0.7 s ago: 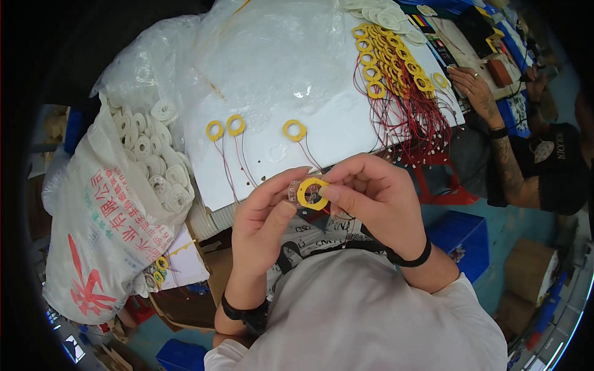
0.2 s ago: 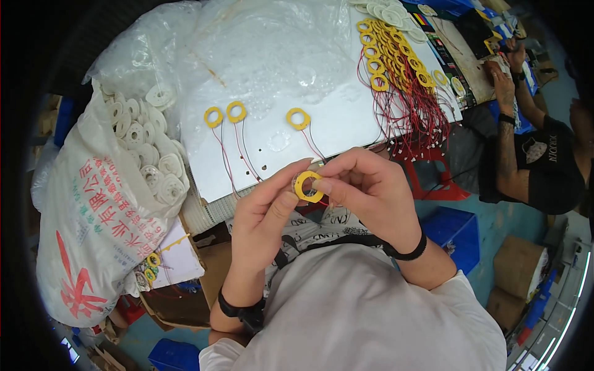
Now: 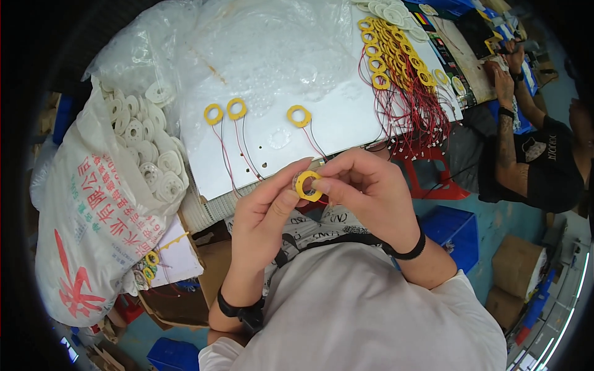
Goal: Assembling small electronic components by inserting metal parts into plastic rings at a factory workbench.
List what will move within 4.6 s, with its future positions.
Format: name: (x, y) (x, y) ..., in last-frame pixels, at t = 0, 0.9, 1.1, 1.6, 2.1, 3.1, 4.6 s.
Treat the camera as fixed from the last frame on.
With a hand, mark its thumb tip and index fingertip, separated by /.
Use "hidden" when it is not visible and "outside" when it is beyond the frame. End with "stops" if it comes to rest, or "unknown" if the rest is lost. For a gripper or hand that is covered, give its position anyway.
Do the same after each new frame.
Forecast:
yellow ring with wires: (309, 185) (311, 194) (317, 196) (341, 202) (346, 200) (336, 216) (453, 85)
clear plastic ring: (303, 185) (316, 189) (320, 193) (337, 200) (339, 197) hidden hidden
white plastic disc: hidden hidden hidden hidden (251, 159) (331, 216) (453, 85)
left hand: (293, 190)/(303, 162) (306, 190)/(312, 172) (265, 179)/(268, 156) (172, 166)/(158, 159) (223, 162)/(224, 138) (317, 237)/(341, 186) (339, 237)/(338, 207)
right hand: (324, 182)/(323, 176) (327, 193)/(323, 176) (335, 195)/(331, 183) (353, 200)/(346, 188) (357, 200)/(350, 185) (351, 207)/(347, 198) (458, 86)/(461, 87)

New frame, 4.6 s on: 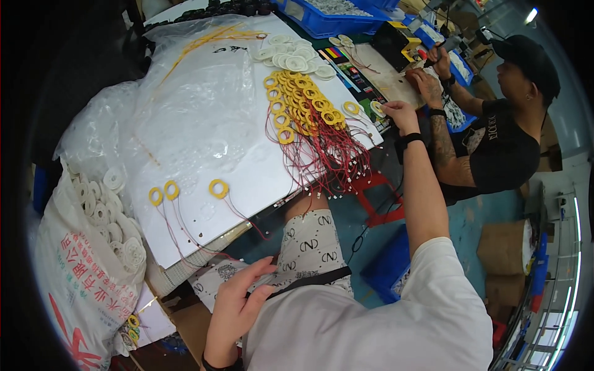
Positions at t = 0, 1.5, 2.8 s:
yellow ring with wires: (378, 109) hidden (314, 135)
white plastic disc: (378, 109) hidden (314, 135)
yellow ring with wires: (218, 188) (230, 183) (220, 272)
left hand: (270, 286)/(267, 260) (126, 204)/(114, 195) (210, 278)/(214, 240)
right hand: (381, 108)/(385, 107) (238, 187)/(245, 178) (237, 265)/(227, 253)

